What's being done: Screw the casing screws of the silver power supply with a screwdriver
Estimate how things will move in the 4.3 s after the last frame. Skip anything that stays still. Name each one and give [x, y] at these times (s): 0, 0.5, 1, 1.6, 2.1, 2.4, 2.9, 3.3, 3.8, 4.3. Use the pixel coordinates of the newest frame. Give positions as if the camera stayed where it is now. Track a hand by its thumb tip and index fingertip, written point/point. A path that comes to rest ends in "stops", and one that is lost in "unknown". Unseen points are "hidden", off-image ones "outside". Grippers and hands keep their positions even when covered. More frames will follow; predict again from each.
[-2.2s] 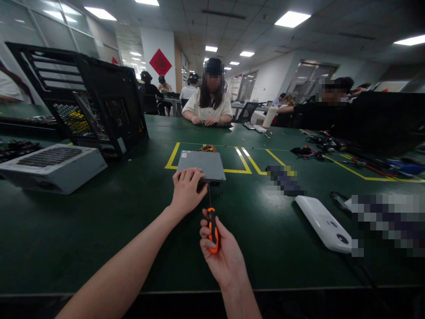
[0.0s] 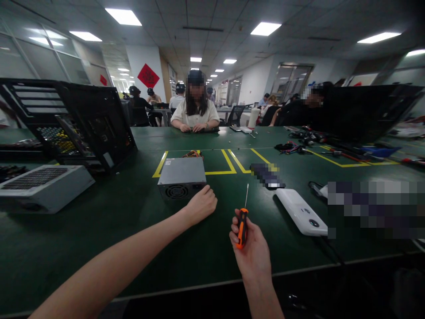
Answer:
orange and black screwdriver: [243, 223] [216, 163] [198, 189] [196, 193] [198, 209] [194, 225] [188, 235] [189, 236] [201, 229] [202, 227]
small silver screw: hidden [169, 179] [166, 180] [168, 183] [176, 189] [182, 194] [185, 194] [185, 193] [194, 190] [196, 190]
left hand: [214, 203]/[216, 208] [169, 177]/[170, 178] [164, 180]/[166, 181] [165, 181]/[168, 183] [172, 184]/[174, 185] [180, 188]/[182, 192] [182, 190]/[186, 194] [184, 191]/[187, 194] stops
right hand: [243, 219]/[240, 213] [212, 174]/[222, 161] [203, 188]/[205, 184] [202, 191]/[200, 188] [198, 215]/[195, 206] [194, 232]/[194, 220] [185, 230]/[187, 228] [187, 231]/[187, 228] [200, 223]/[200, 222] [202, 221]/[203, 219]

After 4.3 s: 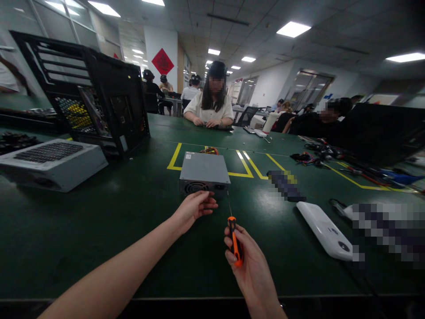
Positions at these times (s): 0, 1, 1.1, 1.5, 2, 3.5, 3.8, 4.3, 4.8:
orange and black screwdriver: [234, 235] [235, 230] [237, 229] [237, 229] [246, 217] [229, 218] [231, 218] [233, 216] [232, 219]
small silver screw: [227, 192] [226, 189] [227, 189] [227, 189] [227, 187] [219, 186] stops
left hand: [210, 194]/[213, 194] [206, 192]/[210, 189] [204, 190]/[208, 187] [203, 188]/[209, 178] [207, 190]/[214, 183] [195, 185]/[202, 179] stops
right hand: [235, 228]/[232, 226] [239, 224]/[233, 220] [238, 223]/[235, 222] [237, 224]/[235, 220] [243, 224]/[245, 215] [226, 232]/[216, 231] [227, 230]/[219, 231] [227, 230]/[218, 229] [227, 230]/[222, 227]

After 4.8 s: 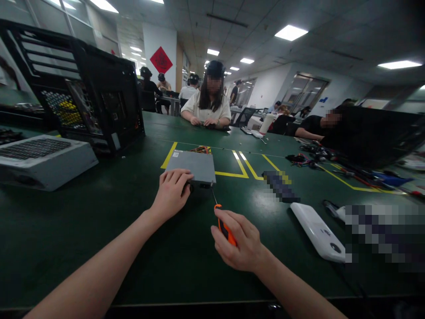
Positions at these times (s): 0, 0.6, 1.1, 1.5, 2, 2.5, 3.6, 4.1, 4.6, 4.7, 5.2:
left hand: [187, 185]/[194, 178] [187, 185]/[194, 178] [187, 185]/[194, 178] [187, 185]/[194, 178] [188, 185]/[194, 178] [191, 186]/[199, 178] [194, 200]/[204, 194] stops
right hand: [218, 232]/[212, 228] [217, 232]/[217, 228] [218, 228]/[216, 228] [215, 231]/[211, 230] [215, 233]/[213, 233] [208, 245]/[202, 241] [214, 231]/[211, 229] [216, 234]/[213, 230] [220, 227]/[218, 225] stops

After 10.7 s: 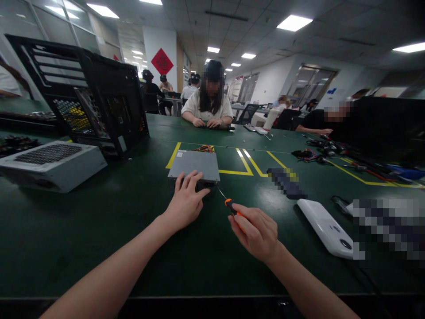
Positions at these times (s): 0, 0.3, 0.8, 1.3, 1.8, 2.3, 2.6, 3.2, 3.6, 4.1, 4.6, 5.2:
orange and black screwdriver: [234, 213] [233, 214] [231, 215] [229, 221] [229, 223] [231, 220] [235, 222] [219, 220] [219, 220] [217, 222] [218, 223] [214, 223]
left hand: [200, 198]/[210, 190] [200, 198]/[211, 190] [201, 197]/[211, 189] [201, 198]/[213, 189] [202, 198]/[214, 188] [201, 198]/[215, 186] [201, 198]/[215, 187] [199, 199]/[204, 199] stops
right hand: [232, 220]/[233, 221] [231, 221]/[230, 221] [227, 226]/[226, 225] [227, 232]/[227, 231] [221, 231]/[224, 226] [226, 227]/[224, 225] [231, 229]/[228, 227] [218, 228]/[214, 222] [218, 226]/[214, 223] [216, 230]/[212, 226] [216, 229]/[211, 227] [213, 235]/[208, 232]

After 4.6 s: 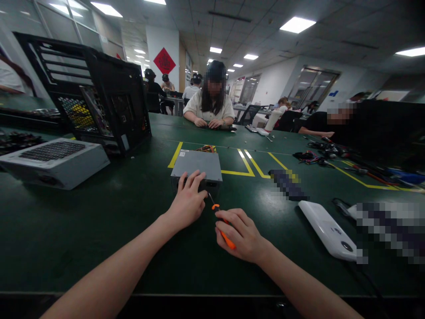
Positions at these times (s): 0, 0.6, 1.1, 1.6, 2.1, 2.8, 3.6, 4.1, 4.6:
orange and black screwdriver: [221, 222] [217, 222] [219, 224] [220, 221] [222, 220] [223, 219] [224, 221] [234, 222] [234, 222]
left hand: [202, 199]/[206, 198] [202, 198]/[205, 199] [201, 197]/[205, 199] [193, 186]/[200, 179] [198, 186]/[202, 177] stops
right hand: [219, 228]/[214, 226] [216, 234]/[211, 231] [212, 239]/[212, 233] [212, 240]/[216, 227] [215, 235]/[217, 225] [220, 232]/[217, 224] [227, 233]/[219, 234] [233, 234]/[231, 238] [231, 234]/[229, 238]

